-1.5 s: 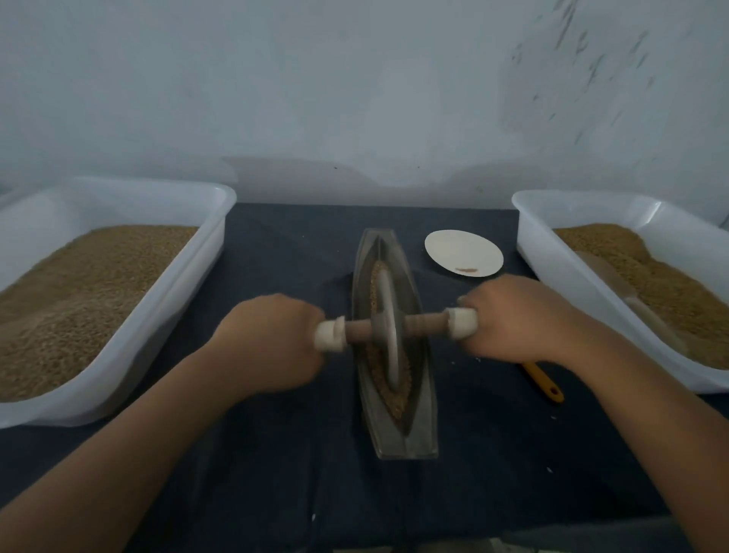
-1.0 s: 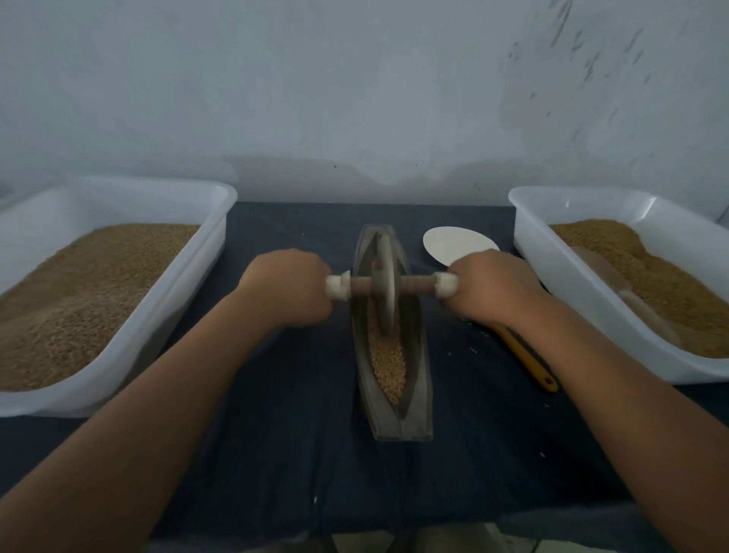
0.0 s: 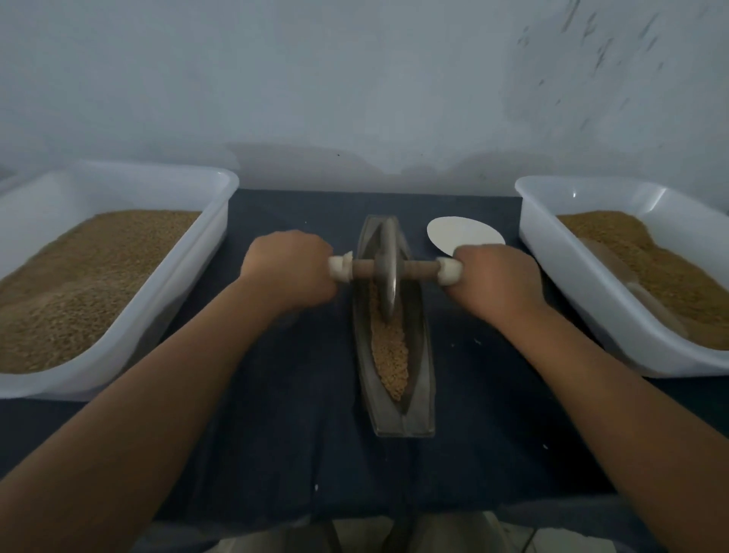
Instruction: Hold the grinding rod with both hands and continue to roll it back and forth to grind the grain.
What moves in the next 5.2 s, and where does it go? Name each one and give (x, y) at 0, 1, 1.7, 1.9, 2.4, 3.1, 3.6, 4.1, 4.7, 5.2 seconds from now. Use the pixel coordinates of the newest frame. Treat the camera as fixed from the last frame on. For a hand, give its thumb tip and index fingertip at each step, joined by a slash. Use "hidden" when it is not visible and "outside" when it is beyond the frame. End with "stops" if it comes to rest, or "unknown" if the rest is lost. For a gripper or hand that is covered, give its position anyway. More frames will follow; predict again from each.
metal grinding wheel with wooden rod handle: (391, 269) (400, 312) (391, 295) (387, 254) (389, 266) (391, 252) (390, 264) (392, 294) (393, 284) (396, 302)
left hand: (328, 280)/(312, 280) (320, 322)/(306, 320) (319, 308)/(305, 310) (328, 265)/(317, 266) (326, 278)/(314, 279) (332, 260)/(319, 259) (328, 275)/(311, 276) (321, 309)/(305, 309) (322, 296)/(307, 296) (321, 314)/(304, 315)
right hand: (442, 270)/(466, 280) (464, 337)/(481, 335) (451, 306)/(472, 308) (443, 258)/(461, 260) (442, 270)/(464, 278) (445, 257)/(460, 258) (447, 273)/(464, 277) (453, 306)/(472, 309) (447, 294)/(467, 299) (463, 319)/(470, 321)

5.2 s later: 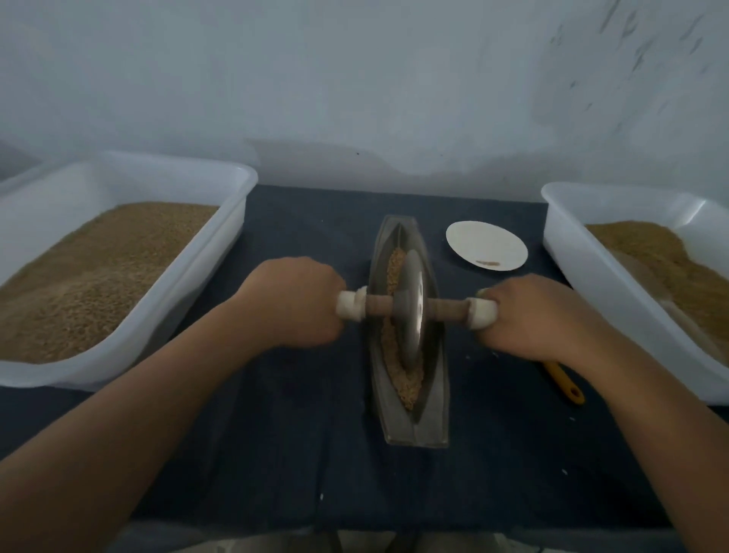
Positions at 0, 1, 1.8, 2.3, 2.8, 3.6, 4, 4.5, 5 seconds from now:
metal grinding wheel with wooden rod handle: (412, 307) (408, 289) (406, 314) (412, 305) (409, 276) (416, 312) (402, 267) (406, 257) (413, 279)
left hand: (334, 315)/(317, 315) (338, 303)/(322, 305) (330, 332)/(311, 331) (335, 316)/(318, 314) (344, 282)/(331, 285) (335, 319)/(321, 317) (339, 280)/(329, 282) (345, 270)/(331, 271) (346, 281)/(330, 281)
right hand: (481, 329)/(488, 330) (466, 295)/(490, 299) (478, 326)/(502, 329) (478, 324)/(493, 326) (462, 284)/(482, 289) (481, 336)/(496, 335) (469, 272)/(485, 272) (465, 263)/(485, 266) (467, 293)/(485, 301)

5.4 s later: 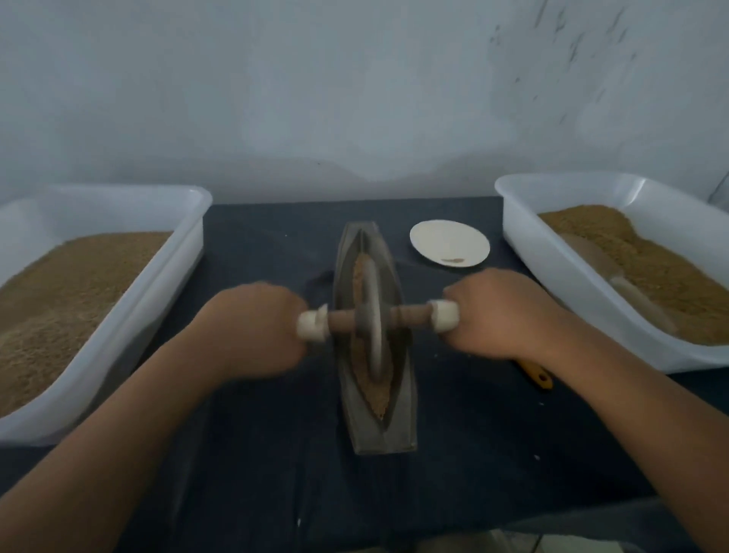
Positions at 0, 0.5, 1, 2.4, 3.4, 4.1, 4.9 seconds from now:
metal grinding wheel with wooden rod handle: (374, 319) (369, 289) (368, 268) (374, 304) (362, 276) (366, 282) (381, 328)
left hand: (300, 340)/(282, 339) (306, 305)/(290, 310) (309, 283)/(293, 285) (304, 324)/(287, 325) (307, 296)/(289, 300) (306, 304)/(292, 305) (301, 341)/(276, 342)
right hand: (443, 326)/(463, 328) (427, 289)/(446, 292) (423, 266)/(443, 266) (439, 317)/(454, 315) (429, 270)/(448, 267) (424, 283)/(445, 283) (449, 336)/(468, 336)

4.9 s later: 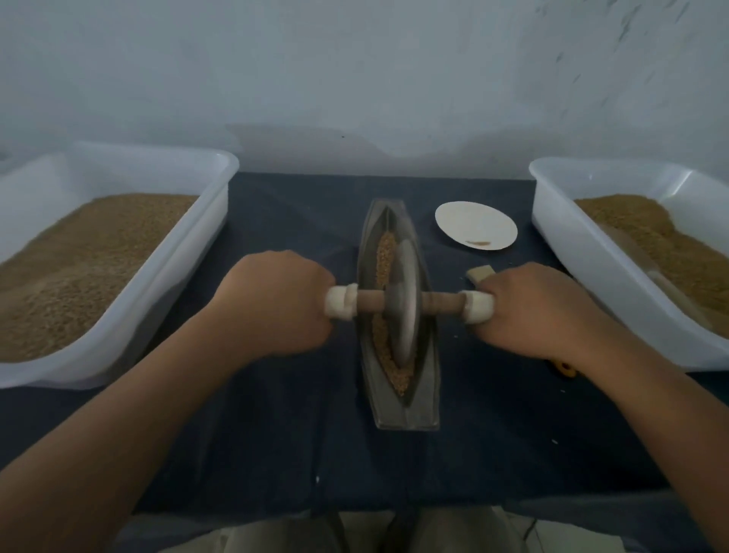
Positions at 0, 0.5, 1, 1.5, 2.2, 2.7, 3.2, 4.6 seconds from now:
metal grinding wheel with wooden rod handle: (406, 302) (396, 286) (394, 249) (388, 249) (398, 235) (390, 252) (401, 278) (396, 240)
left hand: (324, 309)/(301, 308) (327, 297)/(303, 298) (336, 253)/(316, 261) (329, 259)/(312, 263) (338, 244)/(319, 243) (327, 267)/(311, 270) (331, 281)/(311, 279) (340, 248)/(321, 249)
right hand: (474, 315)/(492, 317) (457, 291)/(488, 296) (459, 249)/(469, 250) (453, 248)/(478, 254) (457, 246)/(470, 243) (454, 253)/(472, 251) (460, 299)/(482, 302) (456, 246)/(468, 243)

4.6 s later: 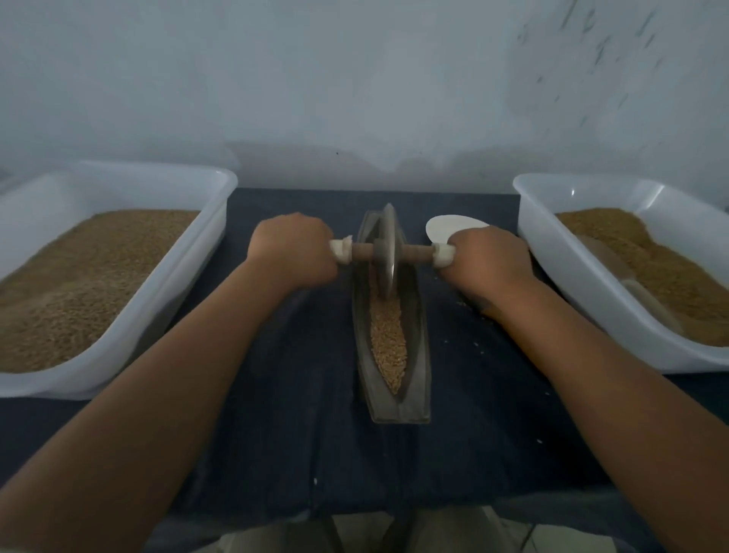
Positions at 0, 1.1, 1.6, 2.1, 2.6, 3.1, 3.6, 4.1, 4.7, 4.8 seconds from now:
metal grinding wheel with wooden rod handle: (388, 252) (389, 252) (392, 277) (391, 312) (396, 312) (392, 283) (386, 263) (386, 258) (387, 258) (384, 267)
left hand: (335, 260)/(317, 261) (337, 260)/(314, 259) (329, 280)/(310, 282) (320, 321)/(293, 324) (321, 324)/(296, 319) (324, 289)/(305, 289) (328, 269)/(312, 274) (336, 257)/(314, 268) (331, 252)/(314, 265) (328, 263)/(309, 276)
right hand: (445, 257)/(456, 254) (441, 259)/(451, 263) (447, 292)/(466, 298) (464, 330)/(480, 330) (467, 332)/(483, 333) (453, 302)/(467, 304) (445, 276)/(460, 277) (442, 257)/(467, 263) (438, 254)/(466, 269) (439, 258)/(469, 272)

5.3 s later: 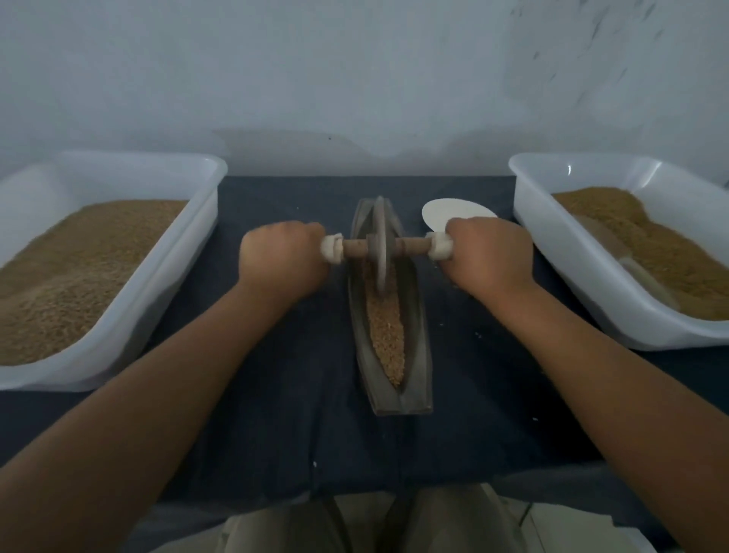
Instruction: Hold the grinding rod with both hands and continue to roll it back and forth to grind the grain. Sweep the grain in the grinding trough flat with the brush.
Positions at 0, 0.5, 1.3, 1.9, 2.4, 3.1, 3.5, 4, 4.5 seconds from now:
metal grinding wheel with wooden rod handle: (382, 246) (390, 280) (386, 241) (386, 242) (382, 261) (387, 242) (390, 290) (371, 274) (351, 250)
left hand: (329, 246)/(306, 259) (321, 278)/(300, 286) (332, 238)/(312, 243) (333, 243)/(311, 248) (320, 270)/(301, 276) (326, 244)/(313, 247) (316, 304)/(299, 302) (317, 293)/(305, 303) (311, 281)/(303, 303)
right hand: (433, 238)/(460, 256) (441, 277)/(468, 288) (431, 240)/(457, 258) (431, 244)/(456, 260) (440, 261)/(464, 268) (429, 242)/(455, 259) (447, 292)/(472, 296) (446, 268)/(446, 261) (493, 289)/(513, 264)

